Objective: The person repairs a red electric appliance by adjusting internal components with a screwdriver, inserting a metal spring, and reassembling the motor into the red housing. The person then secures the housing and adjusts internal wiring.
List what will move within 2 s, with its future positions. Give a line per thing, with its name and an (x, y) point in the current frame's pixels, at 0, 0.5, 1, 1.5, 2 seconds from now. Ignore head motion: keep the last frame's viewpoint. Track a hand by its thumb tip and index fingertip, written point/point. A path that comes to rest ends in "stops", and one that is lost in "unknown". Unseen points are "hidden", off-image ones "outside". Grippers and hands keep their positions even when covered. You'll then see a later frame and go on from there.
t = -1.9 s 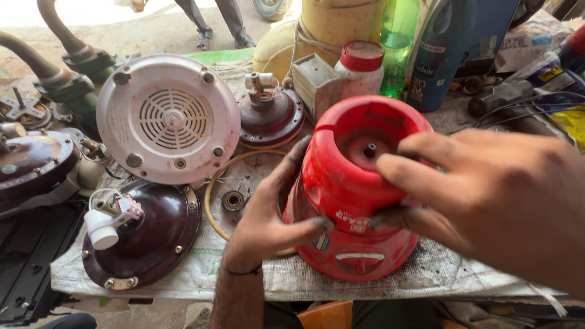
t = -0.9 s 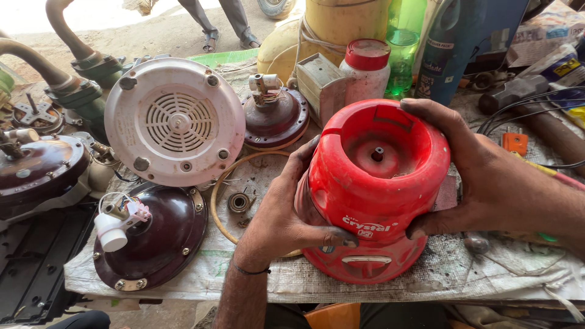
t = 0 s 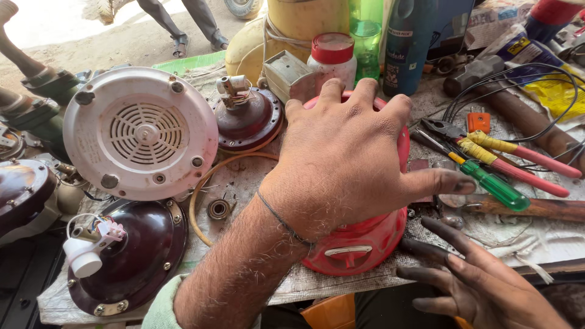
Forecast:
red mixer base housing with motor: (352, 236) (352, 236) (343, 226) (363, 169) (343, 191)
red Crystal mixer top cover: (366, 151) (354, 161) (305, 165) (171, 223) (318, 282)
left hand: (451, 192)/(394, 115) (419, 162)/(386, 95) (344, 156)/(318, 94) (181, 322)/(64, 175) (374, 287)/(262, 260)
right hand: (455, 261)/(427, 229) (467, 238)/(421, 232) (410, 205)/(382, 198) (397, 133)/(376, 97) (409, 213)/(400, 184)

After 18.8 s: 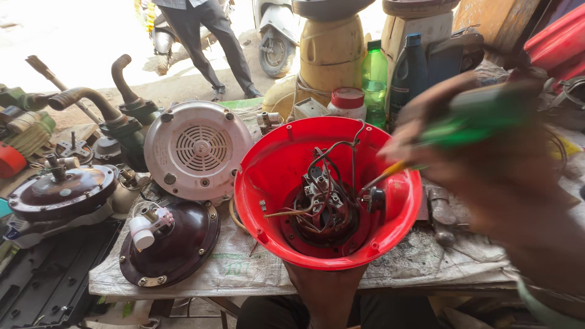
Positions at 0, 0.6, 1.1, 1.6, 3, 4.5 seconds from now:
green-handled screwdriver: (448, 134) (405, 237) (409, 211) (419, 225) (426, 224) (407, 253)
right hand: (422, 174)/(441, 102) (400, 244)/(380, 223) (389, 224)/(377, 206) (412, 236)/(388, 219) (423, 234)/(391, 215) (414, 255)/(385, 236)

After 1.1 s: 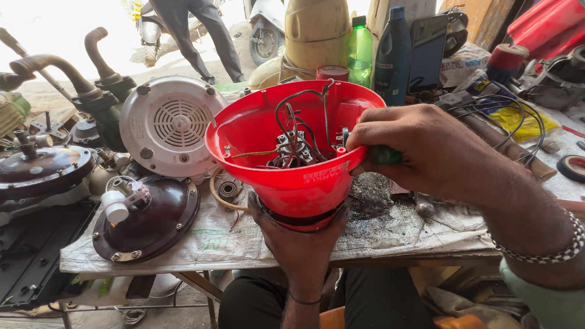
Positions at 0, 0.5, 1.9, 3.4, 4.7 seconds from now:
green-handled screwdriver: (382, 155) (394, 174) (400, 171) (380, 201) (388, 187)
left hand: (347, 209)/(256, 189) (349, 212)/(260, 184) (350, 214)/(269, 191) (349, 215)/(265, 186) (351, 212)/(273, 186)
right hand: (362, 171)/(350, 151) (387, 188)/(362, 169) (398, 184)/(364, 163) (388, 204)/(358, 184) (405, 195)/(365, 181)

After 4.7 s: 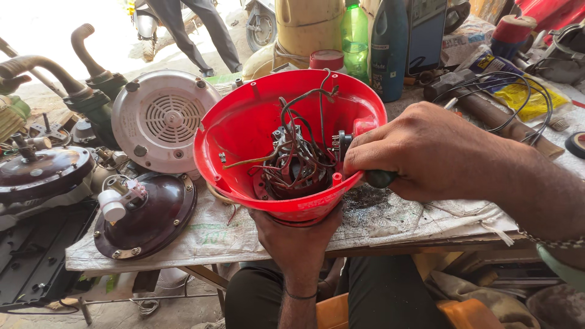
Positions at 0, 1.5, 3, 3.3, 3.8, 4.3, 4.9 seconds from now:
red mixer base housing with motor: (291, 146) (300, 140) (365, 143) (337, 169) (333, 185) stops
red Crystal mixer top cover: (297, 222) (300, 223) (295, 122) (300, 101) (331, 123) (319, 102) (332, 115)
green-handled screwdriver: (377, 177) (517, 67) hidden (401, 107) stops
left hand: (342, 203)/(263, 180) (342, 211)/(250, 181) (305, 148)/(270, 47) (327, 105)/(308, 12) (365, 118)/(349, 45) (362, 81)/(330, 40) (376, 67)/(325, 66)
right hand: (395, 185)/(353, 172) (445, 74)/(436, 55) (418, 121)/(388, 115) (404, 140)/(373, 132) (431, 197)/(433, 159) (372, 183)/(398, 95) (399, 185)/(414, 107)

